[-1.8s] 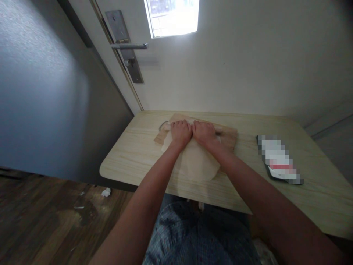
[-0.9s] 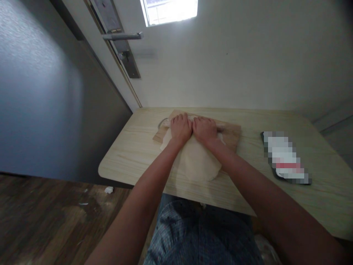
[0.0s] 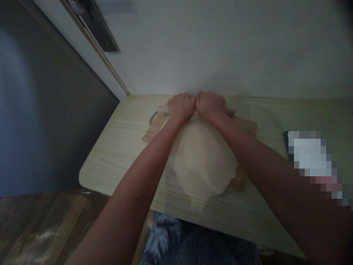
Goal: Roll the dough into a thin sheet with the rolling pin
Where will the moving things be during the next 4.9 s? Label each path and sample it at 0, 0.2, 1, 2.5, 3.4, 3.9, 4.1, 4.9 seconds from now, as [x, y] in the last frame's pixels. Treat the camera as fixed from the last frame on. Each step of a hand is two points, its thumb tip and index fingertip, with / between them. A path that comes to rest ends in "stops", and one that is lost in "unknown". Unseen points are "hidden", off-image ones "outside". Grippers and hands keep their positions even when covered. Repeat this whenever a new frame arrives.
wooden rolling pin: [196, 111] [197, 108] [195, 113] [194, 131] [193, 114] [192, 114] [193, 113] [194, 119]
left hand: [191, 96]/[187, 101] [191, 93]/[187, 99] [191, 102]/[186, 106] [185, 122]/[183, 119] [182, 103]/[180, 103] [181, 103]/[180, 102] [182, 103]/[180, 103] [184, 110]/[181, 112]
right hand: [197, 95]/[199, 102] [196, 91]/[199, 98] [197, 103]/[199, 109] [198, 130]/[196, 121] [192, 107]/[194, 105] [192, 106]/[194, 110] [192, 106]/[194, 110] [195, 114]/[196, 115]

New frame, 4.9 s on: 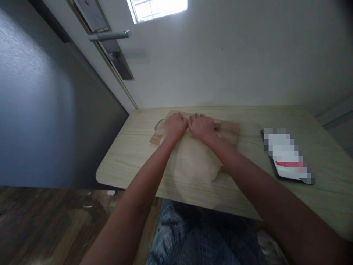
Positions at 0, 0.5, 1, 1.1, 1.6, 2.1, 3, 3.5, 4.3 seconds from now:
wooden rolling pin: [190, 124] [191, 133] [189, 134] [189, 133] [190, 129] stops
left hand: [182, 117]/[180, 119] [185, 129]/[183, 128] [180, 128]/[176, 126] [181, 128]/[177, 123] [179, 121]/[177, 122] stops
right hand: [190, 120]/[192, 121] [191, 132]/[191, 125] [194, 133]/[196, 135] [194, 133]/[194, 131] [195, 123]/[196, 124] [194, 120]/[196, 124] [194, 122]/[196, 125] stops

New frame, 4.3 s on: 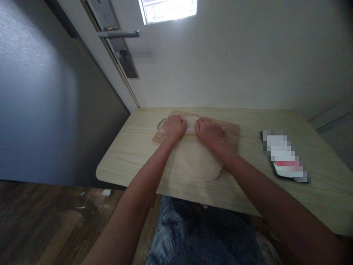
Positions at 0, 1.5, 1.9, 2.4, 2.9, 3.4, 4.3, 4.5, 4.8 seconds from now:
wooden rolling pin: [192, 130] [194, 125] [193, 126] [192, 126] [193, 132] [193, 142] [193, 132] stops
left hand: [182, 120]/[179, 121] [181, 112]/[179, 113] [181, 112]/[180, 113] [182, 115]/[180, 117] [183, 125]/[181, 127] [185, 135]/[183, 136] [185, 124]/[182, 126] [185, 122]/[181, 126] [184, 121]/[180, 126]
right hand: [198, 124]/[199, 126] [197, 115]/[197, 115] [197, 115]/[198, 115] [197, 119]/[197, 121] [198, 129]/[198, 130] [196, 142]/[197, 136] [192, 131]/[197, 129] [190, 128]/[196, 129] [190, 126]/[195, 128]

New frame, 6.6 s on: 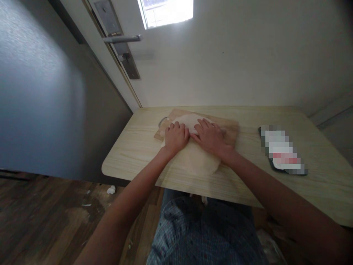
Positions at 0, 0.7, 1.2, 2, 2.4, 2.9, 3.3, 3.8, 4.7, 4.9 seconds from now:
wooden rolling pin: [192, 133] [193, 126] [195, 124] [193, 129] [193, 132] [194, 126] [195, 124] stops
left hand: [188, 129]/[183, 130] [188, 118]/[182, 123] [188, 116]/[181, 123] [189, 124]/[184, 128] [189, 128]/[184, 128] [189, 122]/[186, 123] [189, 116]/[186, 116] [189, 111]/[186, 111] [188, 113]/[186, 116] [189, 117]/[186, 120]
right hand: [192, 134]/[195, 128] [191, 119]/[192, 114] unknown

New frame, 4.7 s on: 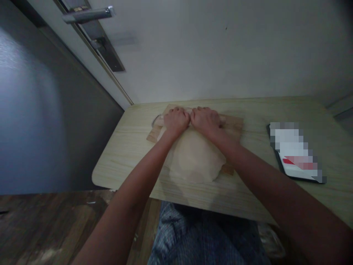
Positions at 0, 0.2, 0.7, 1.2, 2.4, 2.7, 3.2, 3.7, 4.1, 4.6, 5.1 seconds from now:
wooden rolling pin: [192, 121] [193, 122] [191, 132] [191, 132] [190, 129] stops
left hand: [185, 111]/[183, 114] [186, 116]/[183, 118] [187, 130]/[183, 120] [187, 131]/[183, 121] [187, 125]/[184, 127] stops
right hand: [193, 112]/[195, 115] [193, 117]/[195, 119] [193, 131]/[193, 129] [192, 132]/[191, 125] [191, 126]/[193, 126] stops

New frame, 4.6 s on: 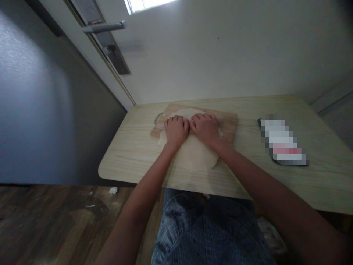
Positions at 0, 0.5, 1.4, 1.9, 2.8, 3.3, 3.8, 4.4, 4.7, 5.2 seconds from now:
wooden rolling pin: [190, 124] [190, 124] [190, 124] [190, 123] [189, 116] [189, 115] [190, 120] [192, 122] [190, 119] [191, 115]
left hand: [186, 120]/[184, 122] [186, 120]/[184, 123] [187, 120]/[184, 121] [186, 118]/[183, 117] [185, 105]/[183, 106] [185, 104]/[182, 107] [186, 114]/[183, 116] [186, 116]/[183, 114] [188, 112]/[184, 114] [187, 104]/[184, 106]
right hand: [190, 121]/[193, 122] [191, 122]/[193, 122] [191, 121]/[191, 118] [191, 119]/[192, 120] [190, 105]/[192, 109] [190, 104]/[191, 109] [191, 115]/[193, 118] [192, 117]/[193, 120] [193, 113]/[193, 116] [193, 102]/[195, 107]

